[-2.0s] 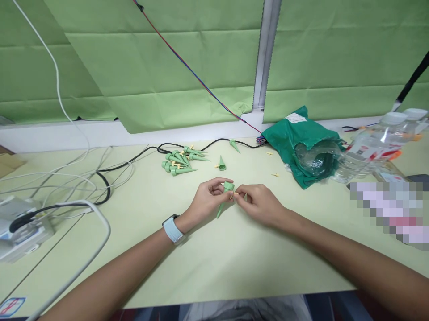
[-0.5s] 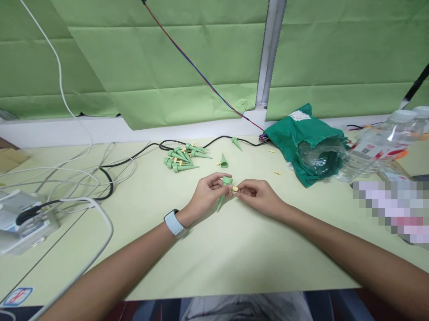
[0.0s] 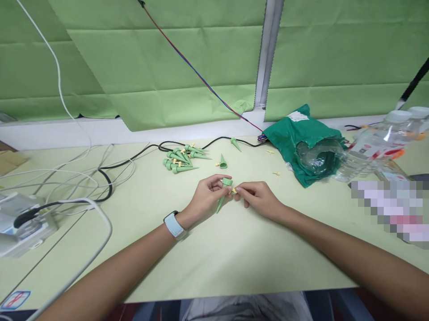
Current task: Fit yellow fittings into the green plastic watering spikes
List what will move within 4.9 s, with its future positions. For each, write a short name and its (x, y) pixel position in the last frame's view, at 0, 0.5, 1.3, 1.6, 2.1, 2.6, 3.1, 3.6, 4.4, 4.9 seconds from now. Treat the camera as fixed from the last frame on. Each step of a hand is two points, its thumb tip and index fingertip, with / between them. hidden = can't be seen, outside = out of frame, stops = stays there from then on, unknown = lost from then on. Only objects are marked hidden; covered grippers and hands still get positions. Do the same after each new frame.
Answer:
green plastic watering spike: (225, 189) (222, 188) (225, 188) (228, 194) (231, 194) (229, 193) (218, 184) (222, 191) (215, 177) (229, 145)
small yellow valve pin: (235, 191) (254, 183) (275, 176) stops
yellow valve fitting: (231, 191) (230, 188) (233, 188) (236, 191) (237, 192) (237, 191) (248, 178) (270, 155) stops
left hand: (234, 187)/(233, 179) (232, 184)/(231, 177) (233, 186)/(232, 177) (235, 189)/(235, 182) (237, 191)/(234, 182) (236, 191)/(230, 184) (223, 178)/(216, 178) (230, 185)/(225, 180) (224, 177)/(215, 169) (222, 184)/(224, 179)
right hand: (238, 190)/(234, 197) (255, 184)/(256, 185) (240, 190)/(238, 184) (234, 193)/(235, 193) (235, 191)/(238, 194) (234, 190)/(237, 194) (249, 179)/(244, 179) (273, 156)/(272, 156) (225, 185)/(225, 185) (234, 149)/(233, 148)

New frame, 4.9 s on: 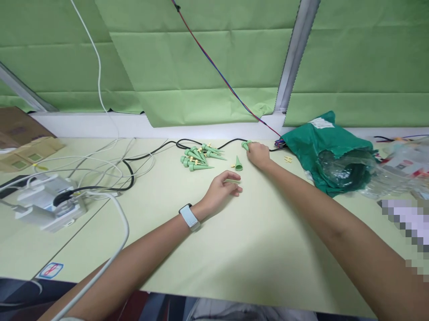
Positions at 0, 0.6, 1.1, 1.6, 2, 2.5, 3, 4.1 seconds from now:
green plastic watering spike: (239, 164) (239, 166) (240, 183) (249, 188) (248, 193) (243, 194) (244, 199) (251, 207)
small yellow valve pin: hidden hidden (242, 193) (252, 191) (255, 190) (251, 191) (252, 200) (256, 211)
yellow valve fitting: (233, 167) (237, 178) (241, 190) (251, 190) (252, 189) (249, 190) (250, 199) (255, 210)
left hand: (239, 185)/(241, 180) (238, 186)/(240, 182) (233, 179)/(238, 172) (248, 186)/(248, 176) (249, 191)/(249, 183) (249, 194)/(247, 186) (255, 202)/(251, 197) (260, 215)/(259, 209)
right hand: (250, 151)/(249, 150) (234, 157)/(240, 158) (241, 187)/(243, 182) (254, 187)/(255, 177) (251, 192)/(254, 189) (252, 189)/(253, 199) (251, 201)/(248, 208) (257, 215)/(258, 223)

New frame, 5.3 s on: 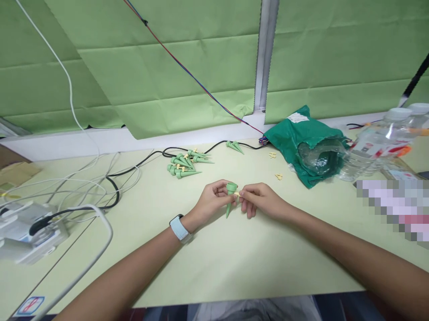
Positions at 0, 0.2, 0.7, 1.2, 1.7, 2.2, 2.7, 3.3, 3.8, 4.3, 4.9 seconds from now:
small yellow valve pin: (239, 194) (239, 195) (239, 193) (239, 193) (238, 193) (239, 192) (239, 191) hidden hidden (280, 174) (278, 172)
right hand: (238, 191)/(240, 204) (238, 197)/(240, 203) (238, 196)/(242, 193) (241, 188)/(241, 195) (240, 191)/(242, 198) (237, 196)/(238, 193) (240, 192)/(240, 194) (262, 180)/(261, 183) (277, 177)/(279, 180) (279, 175)/(279, 177) (242, 197)/(242, 199)

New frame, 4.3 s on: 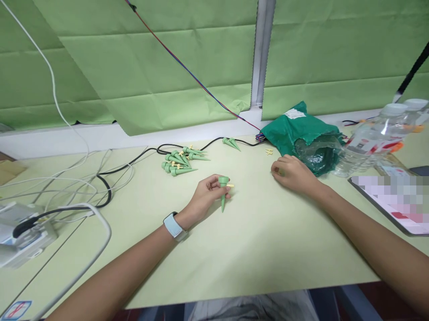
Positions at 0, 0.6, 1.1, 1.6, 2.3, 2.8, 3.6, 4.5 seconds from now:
green plastic watering spike: (223, 189) (229, 193) (233, 195) (234, 197) (224, 188) (224, 188) (220, 181) (223, 144)
yellow valve fitting: (231, 185) (237, 193) (239, 194) (239, 189) (256, 174) (266, 153) stops
left hand: (231, 188)/(229, 185) (236, 195)/(235, 194) (238, 197)/(238, 192) (238, 195)/(240, 192) (228, 186)/(226, 181) (228, 187)/(227, 182) (223, 181)/(220, 176) (219, 182)/(216, 177)
right hand: (275, 172)/(275, 174) (238, 195)/(238, 197) (239, 194)/(241, 194) (240, 194)/(241, 195) (258, 174)/(258, 173) (268, 154)/(268, 155) (228, 186)/(229, 184) (230, 146)/(229, 146)

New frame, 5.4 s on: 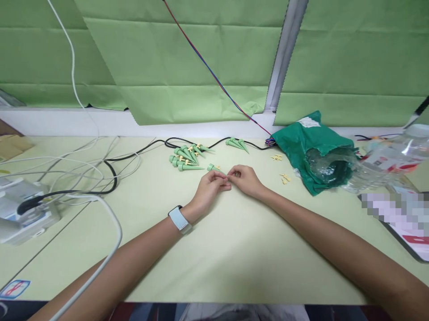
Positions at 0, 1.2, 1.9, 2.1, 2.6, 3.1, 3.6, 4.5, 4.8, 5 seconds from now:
green plastic watering spike: (214, 169) (233, 181) (235, 185) (235, 183) (238, 185) (238, 183) (235, 179) (233, 177) (232, 175) (230, 174)
small yellow valve pin: hidden (239, 184) (240, 192) (241, 192) (242, 193) (243, 191) (240, 187) (241, 185) (245, 199) (244, 200)
yellow valve fitting: (219, 168) (237, 183) (238, 190) (239, 190) (241, 192) (241, 189) (239, 186) (238, 183) (237, 182) (235, 181)
left hand: (227, 178)/(226, 177) (238, 184)/(236, 186) (241, 192)/(237, 184) (241, 191)/(237, 182) (242, 191)/(240, 182) (242, 190)/(243, 181) (240, 186)/(241, 182) (238, 183)/(235, 185) (238, 183)/(234, 183) (236, 181)/(233, 177)
right hand: (229, 176)/(227, 178) (239, 186)/(239, 190) (241, 195)/(241, 207) (240, 193)/(241, 200) (240, 195)/(247, 200) (241, 193)/(247, 196) (240, 190)/(244, 196) (247, 185)/(241, 188) (245, 187)/(241, 186) (238, 200)/(238, 198)

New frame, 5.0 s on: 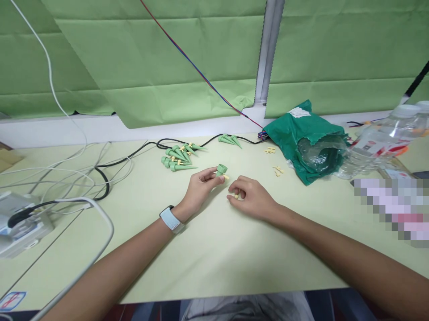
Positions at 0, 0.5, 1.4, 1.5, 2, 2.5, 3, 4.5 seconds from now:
green plastic watering spike: (221, 171) (219, 170) (220, 170) (220, 169) (227, 178) (238, 195) stops
small yellow valve pin: (237, 196) (236, 197) (275, 168) stops
yellow valve fitting: (226, 177) (224, 176) (225, 176) (225, 175) (233, 183) (244, 191) stops
left hand: (226, 178)/(224, 174) (224, 177)/(222, 171) (223, 177)/(220, 167) (224, 176)/(220, 168) (233, 185)/(230, 177) (241, 194)/(242, 177) (242, 195)/(243, 181) (241, 195)/(242, 177)
right hand: (232, 197)/(231, 195) (234, 201)/(230, 198) (279, 172)/(280, 176) (279, 171)/(279, 173) (245, 188)/(242, 187) (242, 189)/(245, 190) (244, 192)/(247, 194) (246, 193)/(250, 196)

